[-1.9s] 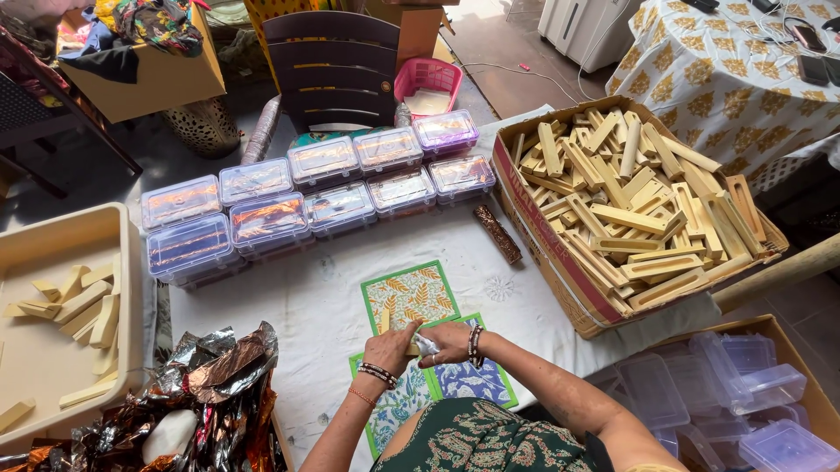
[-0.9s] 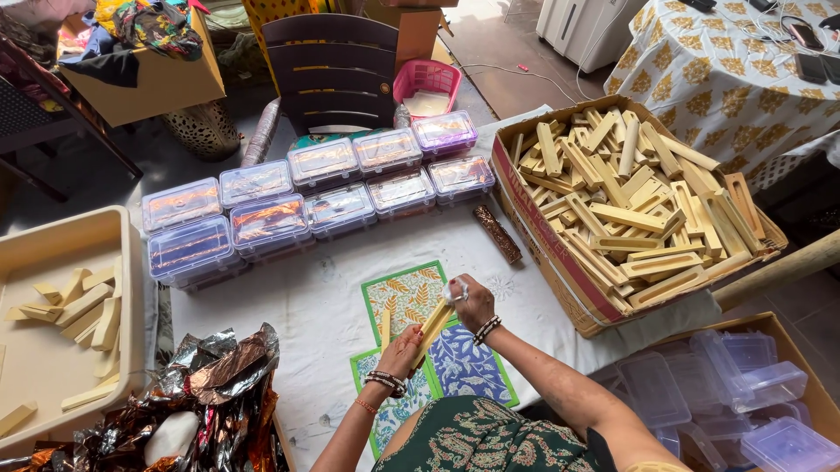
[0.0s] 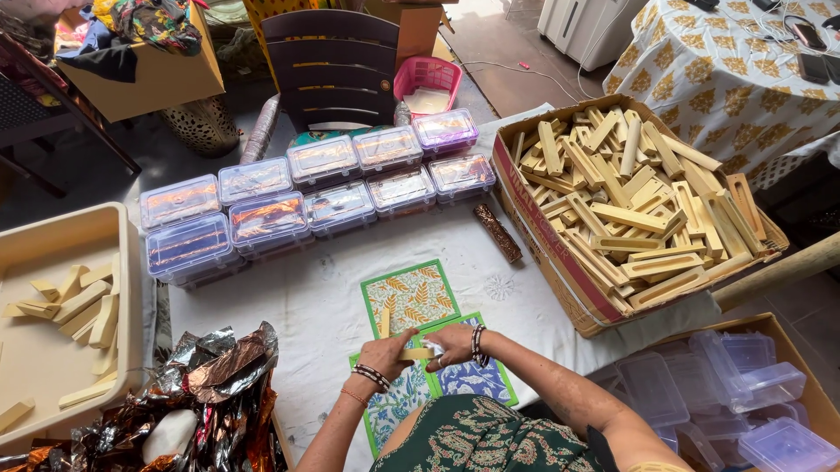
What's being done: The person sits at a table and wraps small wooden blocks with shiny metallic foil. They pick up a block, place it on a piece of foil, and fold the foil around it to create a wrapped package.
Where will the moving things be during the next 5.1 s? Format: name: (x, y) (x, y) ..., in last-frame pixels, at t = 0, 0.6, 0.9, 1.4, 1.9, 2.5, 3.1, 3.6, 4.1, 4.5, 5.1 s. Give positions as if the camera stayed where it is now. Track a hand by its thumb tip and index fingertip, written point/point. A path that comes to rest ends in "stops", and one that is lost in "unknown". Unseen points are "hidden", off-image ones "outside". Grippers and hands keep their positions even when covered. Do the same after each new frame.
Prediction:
grooved pale wooden block: (415, 354) (432, 333) (425, 321) (417, 318) (417, 318) (417, 318) (417, 318) (417, 318) (435, 320) (444, 336) (436, 306)
grooved pale wooden block: (385, 325) (385, 325) (385, 325) (376, 328) (447, 314) (434, 314) (421, 342) (385, 305) stops
small white cloth: (432, 350) (434, 325) (476, 301) (476, 322) (418, 330) (425, 312) (443, 336) (479, 331) (456, 311) (458, 314) (443, 314)
left hand: (410, 359)/(414, 331) (441, 359)/(436, 342) (434, 351)/(421, 331) (382, 355)/(366, 334) (425, 335)/(430, 338) (443, 348)/(440, 338) (408, 343)/(405, 337) (417, 338)/(398, 317) (428, 330)/(431, 339) (438, 335)/(438, 352) (425, 335)/(421, 314)
right hand: (428, 370)/(435, 352) (424, 316)/(431, 314) (468, 296)/(481, 292) (487, 324)/(475, 310) (418, 335)/(413, 320) (425, 301)/(422, 309) (432, 348)/(438, 345) (470, 333)/(478, 306) (452, 315)/(452, 307) (454, 302)/(454, 307) (424, 321)/(431, 316)

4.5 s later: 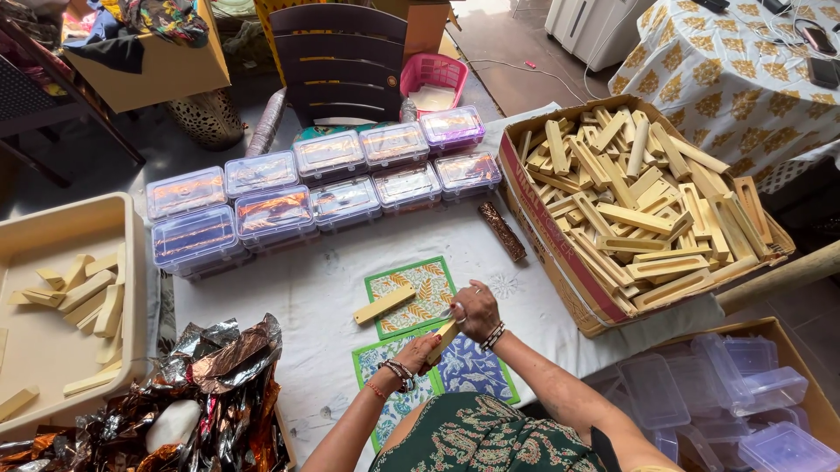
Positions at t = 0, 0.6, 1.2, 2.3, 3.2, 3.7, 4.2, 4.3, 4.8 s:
grooved pale wooden block: (445, 336) (437, 306) (416, 327) (433, 336) (439, 317) (425, 352) (413, 316) (425, 322) (430, 316)
grooved pale wooden block: (385, 303) (385, 303) (385, 303) (426, 339) (432, 320) (425, 348) (404, 310) (419, 320) (421, 313)
small white cloth: (458, 313) (444, 313) (459, 322) (443, 336) (443, 309) (436, 343) (457, 297) (434, 324) (467, 310)
left hand: (438, 335)/(438, 352) (425, 335)/(422, 313) (385, 336)/(386, 327) (443, 344)/(434, 357) (438, 351)/(416, 332) (427, 361)/(428, 315) (417, 347)/(405, 323) (431, 353)/(424, 325) (432, 356)/(423, 320)
right hand: (454, 302)/(454, 306) (425, 320)/(431, 315) (449, 333)/(459, 325) (439, 320)/(436, 324) (425, 319)/(430, 309) (434, 370)/(436, 348) (439, 299)/(449, 294) (425, 322)/(429, 309) (469, 274)/(458, 293)

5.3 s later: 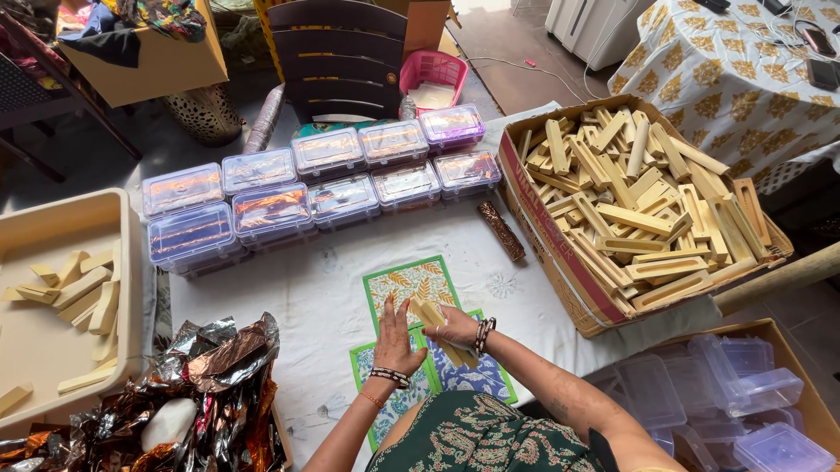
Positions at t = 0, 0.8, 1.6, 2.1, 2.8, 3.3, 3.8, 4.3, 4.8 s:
grooved pale wooden block: (449, 332) (420, 311) (420, 293) (445, 327) (398, 318) (415, 291) (437, 292) (436, 296) (436, 300)
grooved pale wooden block: (440, 334) (414, 305) (411, 285) (437, 330) (402, 303) (406, 269) (412, 288) (423, 293) (424, 298)
small white cloth: (441, 319) (445, 285) (459, 292) (440, 318) (469, 297) (495, 305) stops
left hand: (424, 349)/(411, 299) (417, 340)/(409, 323) (429, 323)/(413, 304) (412, 337)/(416, 292) (403, 334)/(390, 317) (401, 289)/(408, 293) (387, 296)/(398, 298) (403, 302)/(410, 301) (414, 312)/(413, 301)
right hand: (422, 330)/(427, 320) (425, 289)/(435, 282) (466, 257)/(452, 269) (422, 333)/(427, 317) (454, 315)/(463, 299) (410, 324)/(417, 304) (434, 300)/(430, 296) stops

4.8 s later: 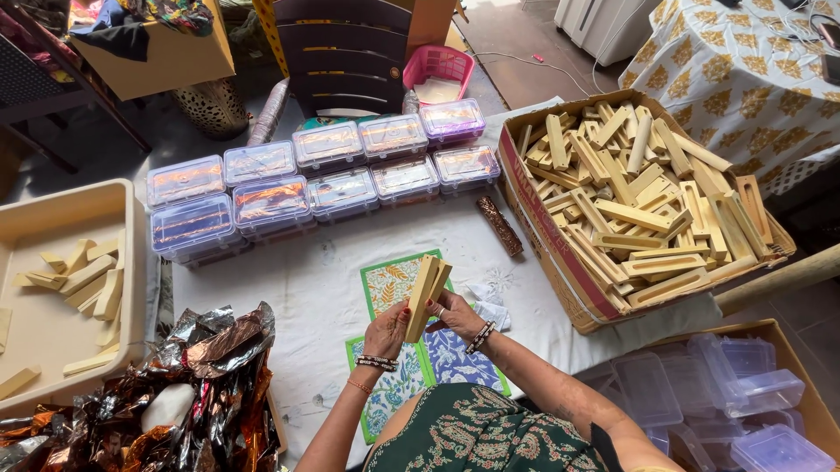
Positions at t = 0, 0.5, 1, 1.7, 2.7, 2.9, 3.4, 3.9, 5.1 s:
grooved pale wooden block: (430, 299) (428, 317) (435, 343) (419, 313) (419, 311) (420, 311) (424, 311) hidden hidden
grooved pale wooden block: (419, 296) (423, 316) (432, 337) (419, 304) (418, 304) (418, 303) (425, 304) hidden hidden
copper and silver foil sheet: (230, 345) (230, 345) (230, 345) (230, 345) (239, 345) (238, 340) (243, 317) (387, 306) (415, 283)
left hand: (409, 310)/(408, 300) (412, 344)/(406, 317) (403, 350)/(415, 329) (411, 380)/(380, 351) (252, 347)/(242, 335) (242, 330)/(239, 329) (255, 310)/(252, 315) (360, 289)/(367, 291) (386, 290)/(389, 286)
right hand: (427, 302)/(419, 293) (448, 287)/(436, 299) (448, 346)/(434, 336) (440, 318)/(432, 296) (443, 319)/(432, 290) (443, 319)/(433, 291) (438, 318)/(435, 286) (426, 295)/(416, 288) (446, 268)/(442, 270)

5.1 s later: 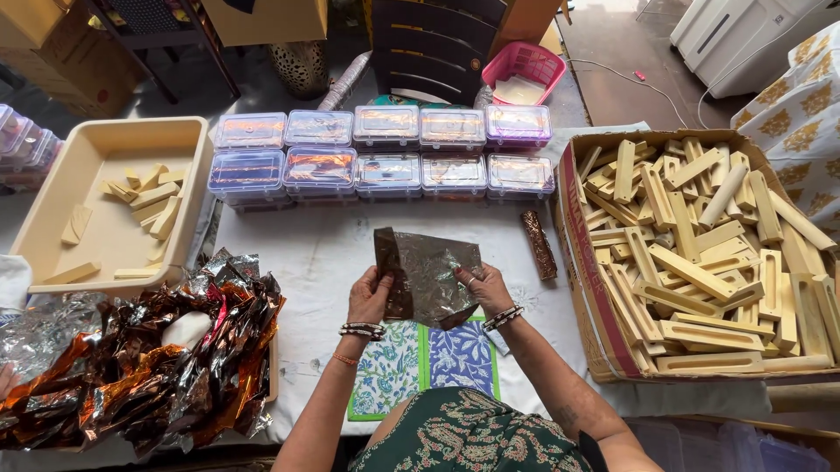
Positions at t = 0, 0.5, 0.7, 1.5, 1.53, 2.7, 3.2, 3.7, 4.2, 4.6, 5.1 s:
grooved pale wooden block: hidden hidden hidden hidden hidden (481, 264) (418, 308) (418, 307) (426, 295) (421, 303) (433, 293)
grooved pale wooden block: hidden hidden hidden hidden hidden (489, 260) (420, 300) (422, 299) (430, 286) (425, 295) (438, 286)
copper and silver foil sheet: (427, 277) (420, 286) (418, 295) (413, 262) (409, 266) (413, 279) (420, 297) (417, 301) (418, 301) (411, 304) (425, 278)
left hand: (391, 276)/(396, 273) (393, 282)/(358, 254) (384, 291)/(369, 269) (389, 292)/(354, 281) (395, 295)/(359, 284) (392, 309)/(377, 280) (395, 325)/(388, 309) (373, 334)/(371, 313) (407, 333)/(410, 330) (418, 366)/(415, 338) (431, 333)/(429, 307)
right hand: (457, 271)/(454, 271) (464, 272)/(462, 277) (467, 273)/(465, 273) (463, 281)/(463, 279) (459, 284)/(459, 282) (492, 285)/(502, 272) (442, 322)/(444, 303) (442, 322)/(445, 301) (447, 311)/(453, 291) (442, 318)/(448, 299) (452, 310)/(459, 290)

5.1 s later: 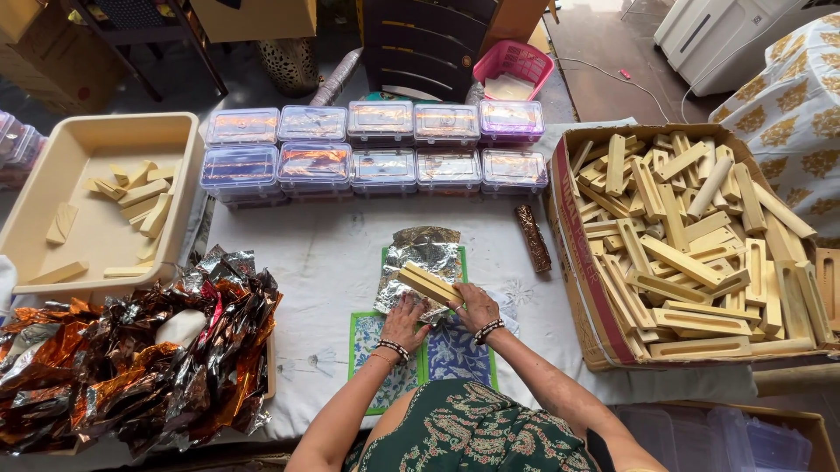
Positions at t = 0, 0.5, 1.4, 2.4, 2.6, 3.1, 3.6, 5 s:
grooved pale wooden block: (428, 287) (404, 303) (411, 310) (411, 313) (410, 312) (412, 313) (410, 305) hidden
grooved pale wooden block: (433, 281) (407, 295) (412, 304) (411, 302) (410, 303) (412, 303) (410, 299) hidden
left hand: (426, 328)/(424, 302) (385, 322)/(392, 308) (391, 312)/(394, 304) (397, 316)/(382, 291) (402, 318)/(383, 290) (398, 331)/(397, 321) (392, 308)/(392, 303) (393, 303)/(397, 290)
right hand: (448, 303)/(454, 284) (427, 316)/(429, 298) (430, 316)/(426, 297) (426, 315)/(434, 285) (424, 318)/(430, 289) (425, 338)/(425, 300) (432, 310)/(428, 297) (432, 285)/(432, 286)

